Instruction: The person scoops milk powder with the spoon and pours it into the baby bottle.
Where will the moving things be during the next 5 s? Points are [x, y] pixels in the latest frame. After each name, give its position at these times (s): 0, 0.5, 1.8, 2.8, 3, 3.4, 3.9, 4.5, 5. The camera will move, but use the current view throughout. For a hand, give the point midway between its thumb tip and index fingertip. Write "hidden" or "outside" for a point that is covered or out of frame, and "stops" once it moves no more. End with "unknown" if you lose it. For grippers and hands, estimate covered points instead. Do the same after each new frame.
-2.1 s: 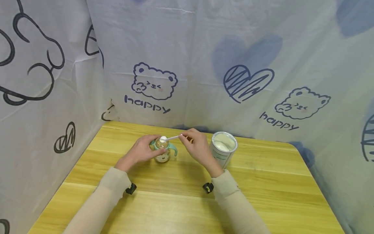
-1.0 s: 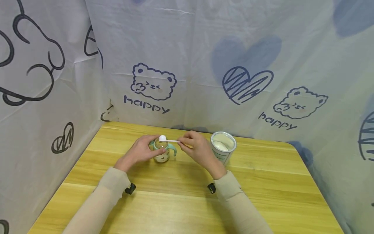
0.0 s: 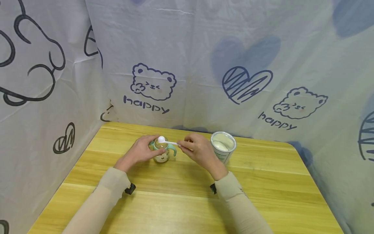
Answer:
white plastic measuring spoon: [168, 142] [170, 138] [189, 131] [217, 133] [221, 134] [227, 137] [231, 140] [227, 143] [226, 142]
left hand: [163, 141] [163, 141] [172, 136] [197, 137] [201, 137] [210, 139] [214, 140] [217, 139] [217, 139]
right hand: [178, 143] [179, 139] [200, 130] [228, 135] [231, 136] [237, 138] [241, 142] [232, 143] [228, 142]

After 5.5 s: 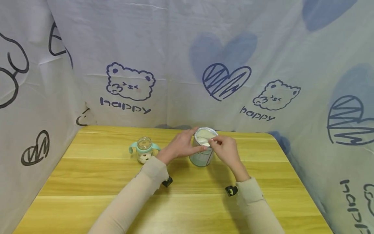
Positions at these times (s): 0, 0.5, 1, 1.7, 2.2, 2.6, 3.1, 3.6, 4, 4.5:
right hand: [207, 140] [208, 141] [212, 140] [216, 141] [218, 142] [219, 142] stops

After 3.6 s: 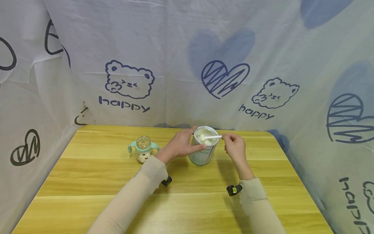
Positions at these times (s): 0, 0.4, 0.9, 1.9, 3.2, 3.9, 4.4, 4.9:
white plastic measuring spoon: [210, 137] [210, 136] [211, 136] [211, 133] [184, 128] [167, 128] [157, 131] [152, 135]
left hand: [200, 135] [200, 135] [200, 135] [199, 135] [163, 131] [145, 136] [141, 140] [143, 141]
right hand: [220, 136] [220, 136] [220, 136] [221, 133] [196, 127] [179, 127] [169, 128] [164, 131]

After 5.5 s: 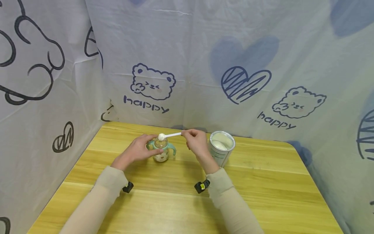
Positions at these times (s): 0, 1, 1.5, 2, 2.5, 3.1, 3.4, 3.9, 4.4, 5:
right hand: [181, 132] [179, 132] [177, 135] [175, 137] [174, 140] [175, 143] [175, 143] [177, 138] [182, 134] [185, 132]

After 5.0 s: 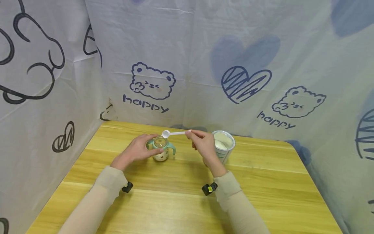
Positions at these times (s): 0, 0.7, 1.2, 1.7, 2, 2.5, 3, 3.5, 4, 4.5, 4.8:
white plastic measuring spoon: [174, 133] [192, 127] [209, 128] [222, 133] [227, 135] [228, 139] [226, 142] [226, 142] [225, 142] stops
left hand: [161, 141] [170, 137] [185, 135] [199, 135] [205, 135] [212, 137] [215, 138] stops
right hand: [185, 131] [203, 127] [220, 129] [232, 133] [237, 136] [238, 139] [234, 140] [229, 141] [227, 142] [226, 144] [224, 144]

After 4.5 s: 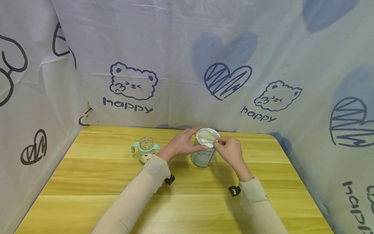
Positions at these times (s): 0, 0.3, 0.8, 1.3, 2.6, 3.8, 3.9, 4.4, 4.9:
right hand: [212, 141] [211, 141] [210, 141] [209, 141] [218, 137] [220, 137] stops

